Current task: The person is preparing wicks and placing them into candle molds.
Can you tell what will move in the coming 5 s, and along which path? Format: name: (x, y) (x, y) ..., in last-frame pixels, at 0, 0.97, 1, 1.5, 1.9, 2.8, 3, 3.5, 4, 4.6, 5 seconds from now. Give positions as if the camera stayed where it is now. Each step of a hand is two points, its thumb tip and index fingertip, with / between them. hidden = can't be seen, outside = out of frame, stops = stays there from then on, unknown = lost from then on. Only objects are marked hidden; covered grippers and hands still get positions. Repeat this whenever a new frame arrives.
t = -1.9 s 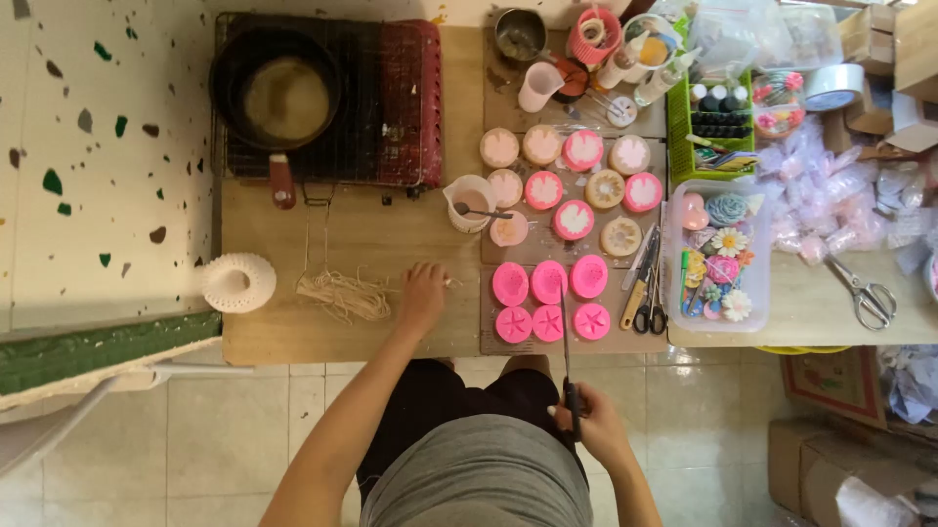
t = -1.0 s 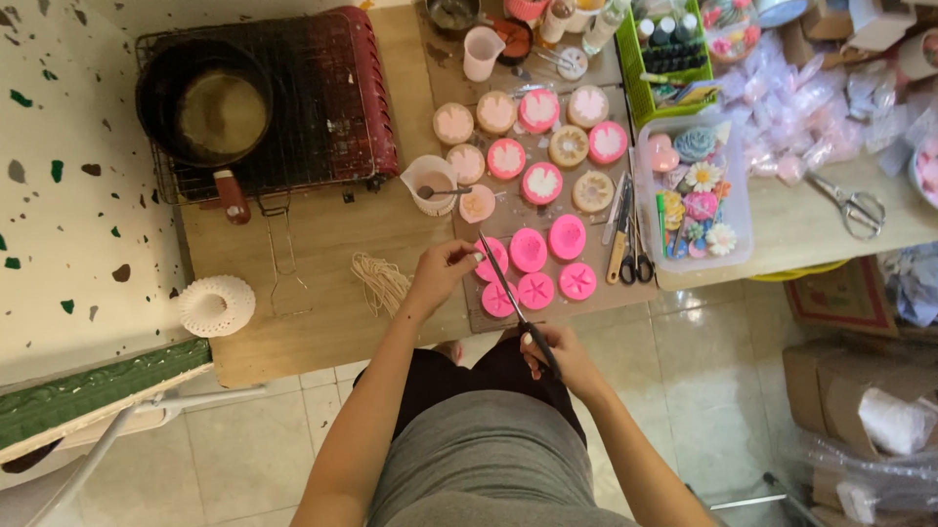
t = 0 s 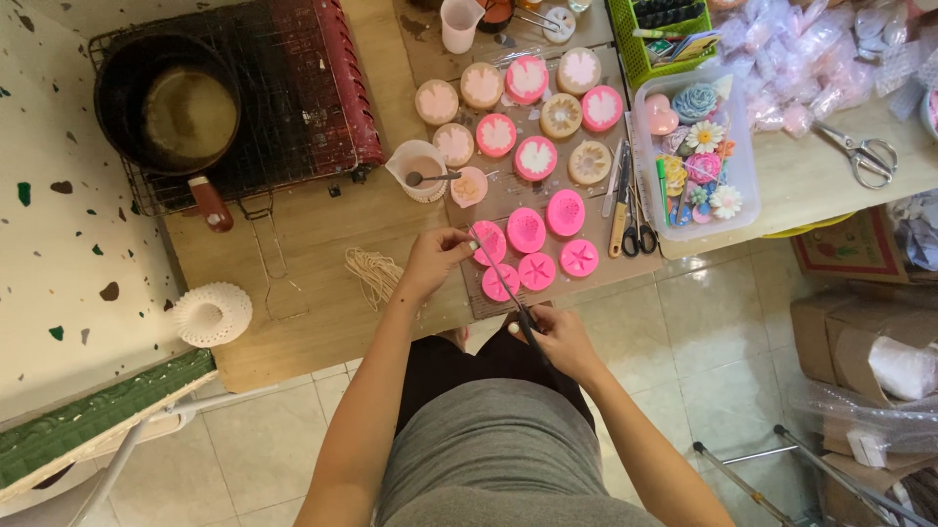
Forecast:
large black-handled scissors: (520, 309) (525, 316) (525, 316) (529, 318) (527, 318) (527, 323) (527, 324) (530, 323) (530, 317) (524, 314) (540, 297)
left hand: (473, 245)/(475, 242) (465, 257)/(480, 240) (465, 257)/(480, 240) (461, 252)/(481, 235) (463, 256)/(482, 236) (461, 257)/(481, 240) (463, 260)/(483, 241) (466, 260)/(484, 241) (467, 264)/(485, 243) (463, 262)/(483, 242) (476, 267)/(496, 240)
right hand: (513, 329)/(526, 331) (523, 334)/(528, 348) (524, 334)/(527, 348) (528, 339)/(541, 351) (526, 341)/(541, 353) (527, 346)/(541, 356) (527, 345)/(541, 355) (529, 344)/(545, 354) (528, 335)/(545, 346) (519, 334)/(541, 346) (525, 308)/(526, 319)

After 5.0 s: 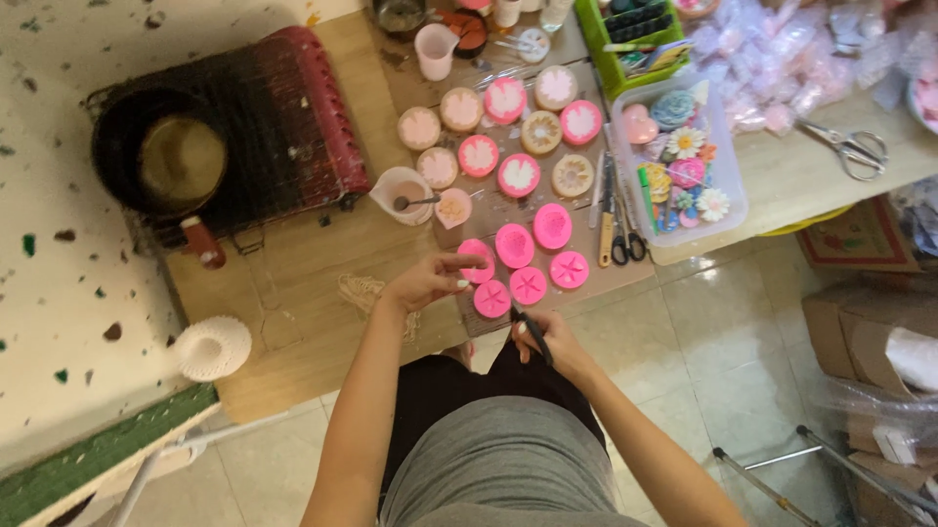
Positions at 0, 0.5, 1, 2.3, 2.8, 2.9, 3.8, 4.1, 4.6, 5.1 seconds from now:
large black-handled scissors: (522, 318) (756, 251) (732, 210) (740, 239) stops
small black-handled scissors: (626, 234) (626, 234) (626, 234) (525, 309) (457, 287) (450, 285) (460, 326) (460, 327) (461, 325) (465, 317)
strand of cream wick: (466, 281) (436, 272) (417, 282) (437, 288) (445, 291) (446, 291) (441, 278) (440, 279) (440, 279) (430, 279)
left hand: (464, 290)/(483, 262) (435, 278)/(443, 250) (413, 284)/(411, 253) (436, 291)/(431, 244) (440, 295)/(436, 246) (441, 299)/(438, 249) (435, 278)/(440, 278) (436, 278)/(440, 282) (436, 280)/(440, 282) (424, 281)/(431, 279)
right hand: (515, 328)/(518, 337) (735, 268)/(748, 279) (737, 233)/(748, 224) (524, 325)/(522, 312) (459, 289)/(469, 282) (454, 287)/(463, 279) (468, 329)/(484, 332) (465, 330)/(484, 334) (469, 326)/(489, 332) (465, 308)/(475, 321)

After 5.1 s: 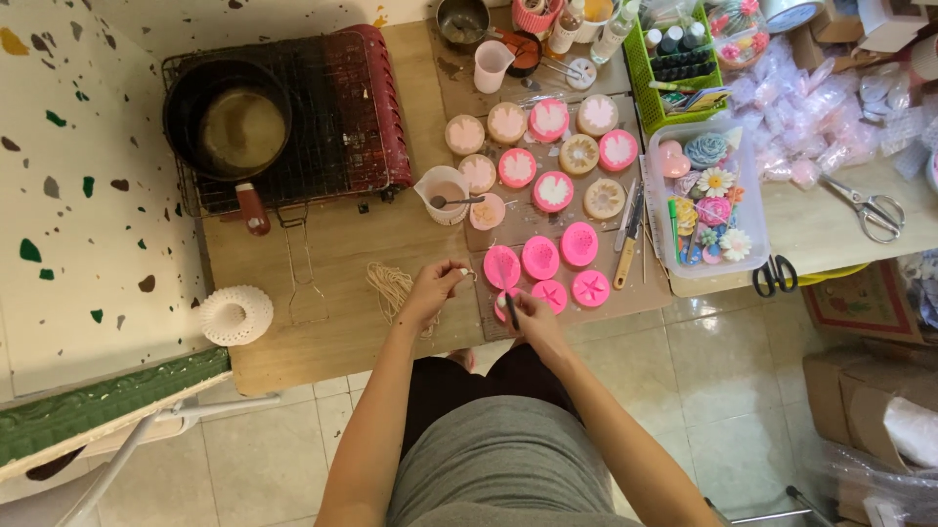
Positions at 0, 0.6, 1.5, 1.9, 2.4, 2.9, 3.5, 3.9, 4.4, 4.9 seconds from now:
small black-handled scissors: (510, 305) (500, 255) (485, 306) (485, 305) (496, 306) (528, 335) (561, 347) (590, 349) (564, 336) (516, 294)
strand of cream wick: (469, 271) (471, 268) (465, 265) (464, 266) (461, 273) (457, 296) (457, 296) (457, 296) (456, 282) (467, 277)
left hand: (463, 272)/(470, 271) (460, 273)/(464, 274) (457, 269)/(461, 270) (456, 269)/(460, 271) (455, 267)/(455, 259) (416, 222)/(404, 208) (465, 256)/(460, 254) (526, 228)/(518, 215) (452, 289)/(441, 279) (461, 274)/(457, 266)
right hand: (501, 302)/(508, 316) (483, 261)/(495, 258) (478, 310)/(495, 317) (477, 312)/(500, 322) (491, 308)/(504, 321) (522, 329)/(526, 347) (554, 348)/(555, 363) (583, 348)/(582, 362) (555, 333)/(561, 349) (502, 304)/(515, 303)

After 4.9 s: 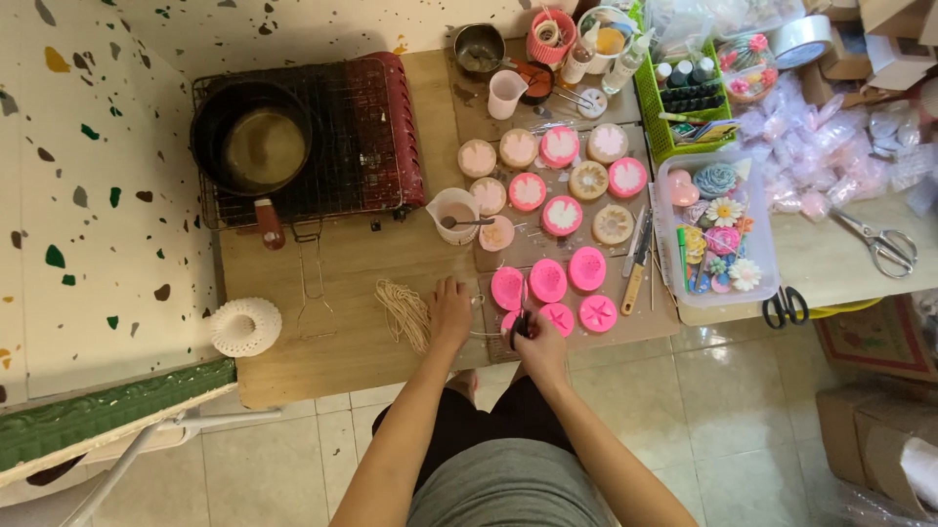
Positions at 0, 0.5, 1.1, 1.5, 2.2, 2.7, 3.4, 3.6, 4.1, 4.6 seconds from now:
small black-handled scissors: (522, 319) (507, 288) (511, 287) (519, 272) (498, 318) (507, 325) (507, 331) (509, 329) (580, 366) (583, 372)
strand of cream wick: (473, 300) (476, 294) (484, 295) (487, 287) (477, 288) (480, 286) (477, 300) (479, 301) (474, 309) (469, 317)
left hand: (468, 297)/(464, 288) (469, 298)/(467, 288) (482, 299)/(479, 293) (478, 296)/(480, 297) (469, 286)/(474, 288) (470, 287)/(475, 284) (470, 304)/(485, 288) (475, 304)/(489, 287) (536, 268)/(538, 259) (459, 293)/(450, 291)
right hand: (508, 329)/(520, 328) (490, 298)/(501, 297) (495, 295)/(503, 286) (504, 280)/(509, 276) (496, 330)/(513, 331) (502, 328)/(512, 345) (507, 340)/(520, 355) (508, 341)/(518, 352) (579, 369)/(576, 383) (581, 373)/(576, 390)

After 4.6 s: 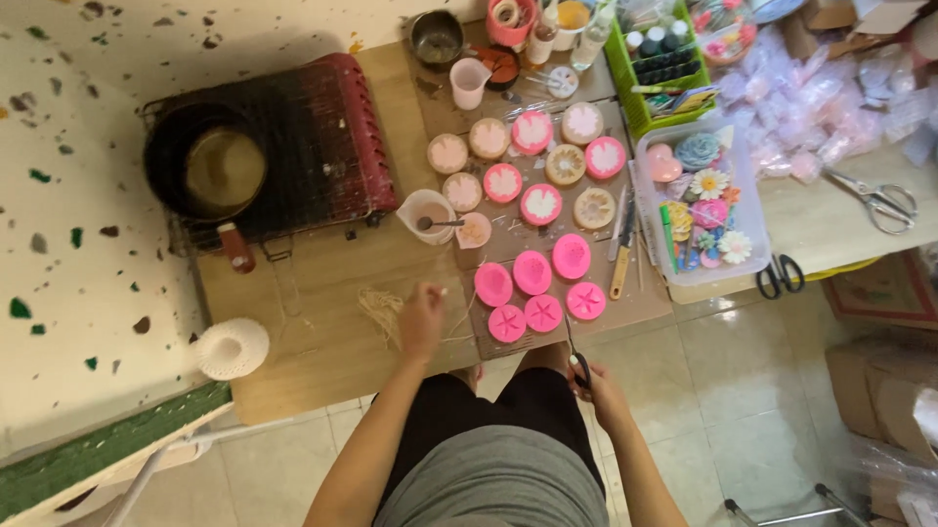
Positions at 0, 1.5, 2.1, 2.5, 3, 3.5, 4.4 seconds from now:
small black-handled scissors: (576, 360) (498, 289) (506, 328) (497, 326) (500, 329) (499, 332) hidden
strand of cream wick: (456, 316) (466, 318) (471, 287) (473, 291) (471, 295) (472, 302) hidden
left hand: (444, 293)/(435, 291) (455, 328)/(457, 314) (464, 290)/(467, 289) (468, 292)/(470, 293) (460, 297)/(472, 283) (465, 303)/(479, 289) (508, 270)/(520, 255)
right hand: (574, 362)/(571, 378) (488, 308)/(492, 298) (499, 337)/(508, 339) (491, 333)/(505, 346) (493, 337)/(508, 351) (497, 345)/(506, 353) (608, 327)/(610, 313)

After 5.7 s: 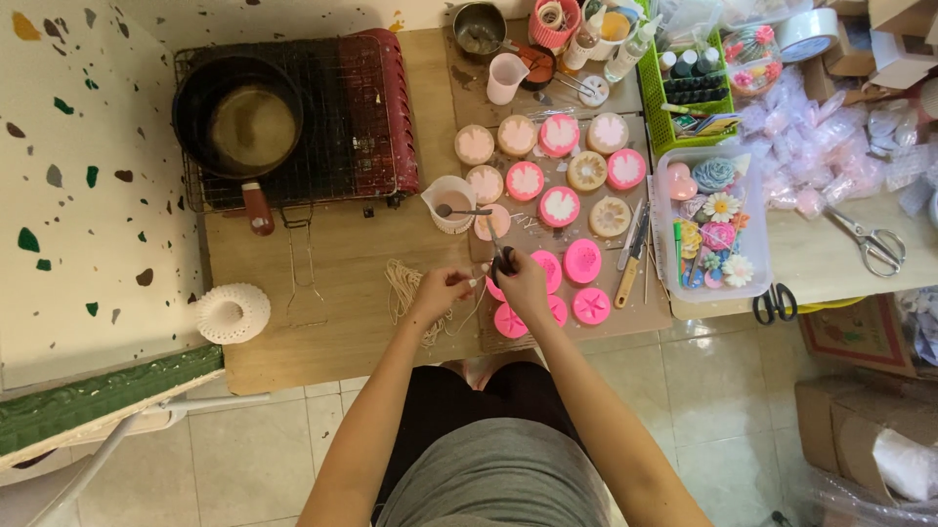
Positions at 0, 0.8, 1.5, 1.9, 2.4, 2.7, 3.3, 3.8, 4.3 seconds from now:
small black-handled scissors: (500, 258) (497, 317) (496, 315) (499, 326) (509, 321) (511, 276) (554, 220) (500, 275) (510, 266)
left hand: (469, 283)/(471, 282) (465, 273)/(469, 273) (470, 279)/(471, 282) (462, 290)/(472, 277) (458, 293)/(474, 273) (476, 304)/(496, 276) (461, 292)/(464, 254) (475, 295)/(474, 253) (476, 290)/(478, 290)
right hand: (495, 265)/(503, 266) (491, 321)/(501, 333) (489, 322)/(504, 340) (491, 331)/(509, 349) (499, 324)/(509, 338) (493, 284)/(499, 283) (545, 231)/(544, 234) (490, 286)/(493, 283) (496, 278)/(501, 273)

